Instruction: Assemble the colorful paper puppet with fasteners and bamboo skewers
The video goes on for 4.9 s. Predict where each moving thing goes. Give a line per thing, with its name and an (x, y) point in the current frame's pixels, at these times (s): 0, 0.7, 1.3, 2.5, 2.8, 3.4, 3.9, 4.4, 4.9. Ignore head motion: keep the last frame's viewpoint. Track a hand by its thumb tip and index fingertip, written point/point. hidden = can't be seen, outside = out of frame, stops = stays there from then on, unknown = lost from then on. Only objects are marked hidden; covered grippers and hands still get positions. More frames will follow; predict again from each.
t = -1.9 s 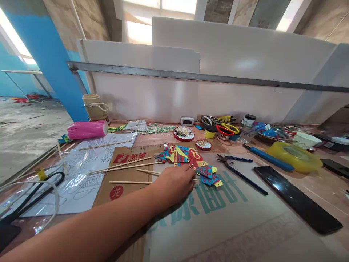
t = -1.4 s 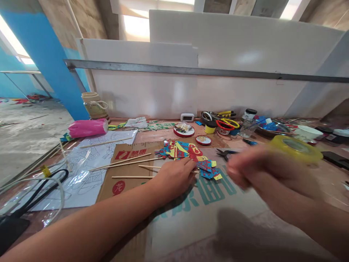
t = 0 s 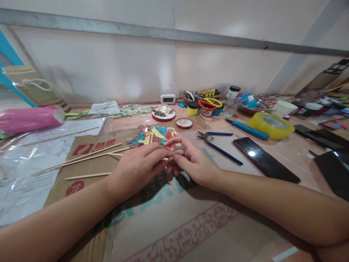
right hand: (169, 157)/(166, 147) (172, 162)/(168, 148) (171, 161)/(167, 149) (173, 163)/(164, 147) (174, 165)/(162, 149) stops

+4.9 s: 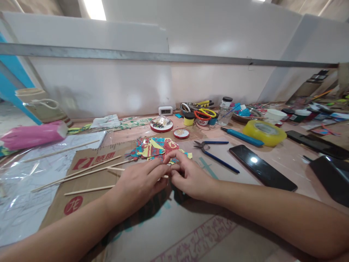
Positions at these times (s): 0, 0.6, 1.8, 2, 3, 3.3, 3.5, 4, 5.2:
bamboo skewer: (122, 170) (122, 169) (130, 167) (131, 167) (124, 174) (123, 173) (125, 173) (134, 161) (127, 167)
left hand: (165, 174)/(168, 173) (165, 176)/(167, 175) (167, 174)/(168, 176) (167, 175)/(167, 177) (169, 175)/(163, 178) (166, 172)/(166, 171) (167, 174)/(164, 177) (164, 171)/(165, 177) (167, 174)/(168, 175)
right hand: (171, 179)/(164, 165) (172, 178)/(166, 167) (178, 178)/(178, 174) (178, 179)/(177, 175) (178, 180)/(177, 176) (179, 178)/(180, 174) (178, 179)/(178, 175) (177, 181)/(177, 176) (175, 178)/(174, 172)

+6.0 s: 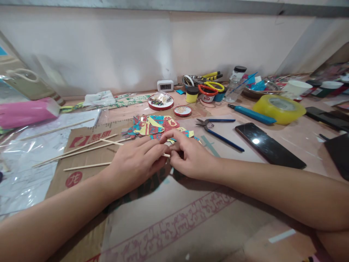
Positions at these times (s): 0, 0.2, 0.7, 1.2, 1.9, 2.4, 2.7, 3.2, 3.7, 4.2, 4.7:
bamboo skewer: (121, 144) (121, 144) (121, 145) (119, 147) (122, 147) (118, 148) (119, 148) (110, 153) (109, 154) (108, 156) (105, 154)
left hand: (166, 155)/(166, 154) (166, 155)/(165, 155) (166, 155)/(166, 153) (165, 156)/(165, 155) (162, 156)/(166, 158) (164, 154)/(166, 152) (165, 155)/(163, 155) (161, 150)/(162, 152) (161, 149)/(159, 151) (164, 149)/(161, 156) (161, 155)/(164, 152)
right hand: (173, 156)/(161, 144) (173, 156)/(162, 145) (172, 157)/(162, 146) (175, 157)/(166, 144) (179, 160)/(177, 155) (178, 157)/(177, 154) (178, 157)/(176, 155) (176, 153)/(173, 148) (176, 151)/(174, 148) (176, 152)/(173, 152) (174, 151)/(171, 148)

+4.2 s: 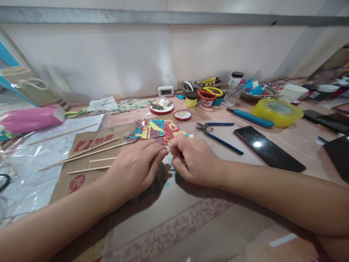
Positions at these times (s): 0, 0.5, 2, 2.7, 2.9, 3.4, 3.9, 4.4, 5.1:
bamboo skewer: (112, 159) (109, 157) (111, 158) (111, 154) (111, 158) (109, 154) (109, 154) (112, 155) (111, 149)
left hand: (165, 152)/(161, 159) (162, 158)/(165, 155) (163, 154)/(162, 157) (164, 151)/(163, 151) (164, 152)/(162, 158) (162, 156)/(164, 152) (162, 150)/(159, 155) (162, 154)/(160, 159) (162, 152)/(162, 153)
right hand: (176, 156)/(173, 155) (174, 154)/(172, 151) (176, 156)/(171, 150) (174, 153)/(171, 146) (177, 156)/(172, 153) (173, 153)/(170, 146) (174, 154)/(171, 149) (175, 157)/(169, 152) (171, 150)/(168, 145)

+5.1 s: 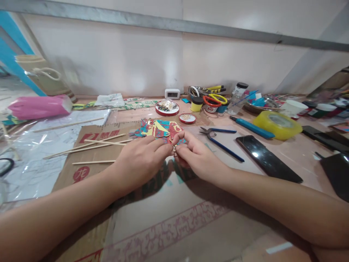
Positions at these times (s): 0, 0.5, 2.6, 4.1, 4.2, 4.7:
colorful paper puppet: (164, 132) (164, 132) (172, 135) (165, 131) stops
blue-handled pliers: (217, 138) (217, 138) hidden (190, 147) stops
left hand: (168, 152)/(167, 153) (169, 150)/(165, 154) (164, 143)/(166, 143) (166, 145)/(165, 148) stops

